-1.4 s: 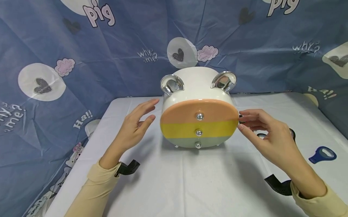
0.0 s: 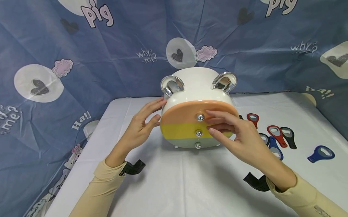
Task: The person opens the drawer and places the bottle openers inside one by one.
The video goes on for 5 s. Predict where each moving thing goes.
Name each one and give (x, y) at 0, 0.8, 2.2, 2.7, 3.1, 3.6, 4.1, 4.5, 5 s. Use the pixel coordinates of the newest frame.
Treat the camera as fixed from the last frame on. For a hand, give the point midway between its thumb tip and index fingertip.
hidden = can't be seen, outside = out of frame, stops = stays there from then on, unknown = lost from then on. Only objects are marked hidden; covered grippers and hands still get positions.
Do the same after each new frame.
orange drawer with silver knob: (200, 113) (200, 113) (200, 117) (201, 122) (202, 127) (204, 134) (204, 138) stops
right hand: (204, 123) (197, 123) (197, 126) (199, 134) (201, 142) (203, 152) (202, 159) (202, 161) (203, 162)

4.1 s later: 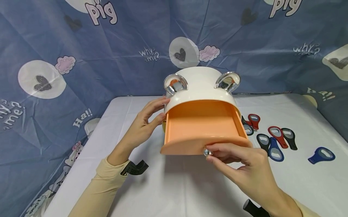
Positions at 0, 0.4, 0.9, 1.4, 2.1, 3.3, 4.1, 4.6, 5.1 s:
right hand: (205, 157) (205, 159) (205, 160) (233, 153) (282, 102) (271, 115) (246, 127) (244, 129) (243, 131)

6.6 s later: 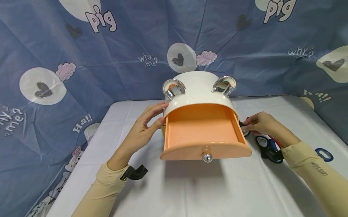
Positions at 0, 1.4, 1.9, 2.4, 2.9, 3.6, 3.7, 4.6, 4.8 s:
black bottle opener: (245, 130) (263, 103) (259, 103) (246, 108) (222, 114) (202, 120) (199, 121) (187, 133) (186, 134)
right hand: (240, 128) (264, 101) (261, 101) (247, 105) (222, 113) (200, 118) (197, 118) (184, 132) (184, 134)

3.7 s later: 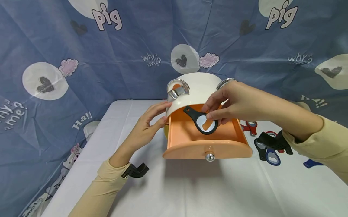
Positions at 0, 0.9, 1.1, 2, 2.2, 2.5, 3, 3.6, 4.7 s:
black bottle opener: (202, 121) (190, 132) (189, 133) (186, 136) stops
right hand: (201, 117) (188, 131) (188, 133) (195, 121) (201, 115) (212, 105) (237, 88) (251, 92) (251, 112)

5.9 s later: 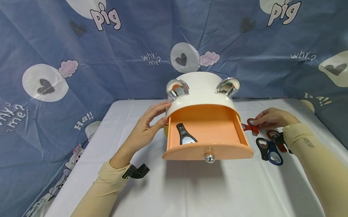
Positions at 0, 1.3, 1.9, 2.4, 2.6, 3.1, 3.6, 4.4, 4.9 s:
red bottle opener: (253, 125) hidden (270, 107) (272, 99) (269, 96) (265, 91) (260, 90) (247, 94) (236, 99)

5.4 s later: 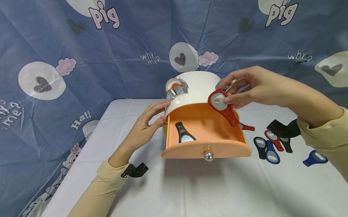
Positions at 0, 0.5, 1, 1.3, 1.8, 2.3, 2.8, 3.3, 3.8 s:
red bottle opener: (222, 106) (211, 116) (204, 124) (200, 128) (197, 132) stops
right hand: (218, 97) (205, 107) (198, 117) (195, 121) (193, 127) (196, 125) (202, 117) (220, 105) (237, 95)

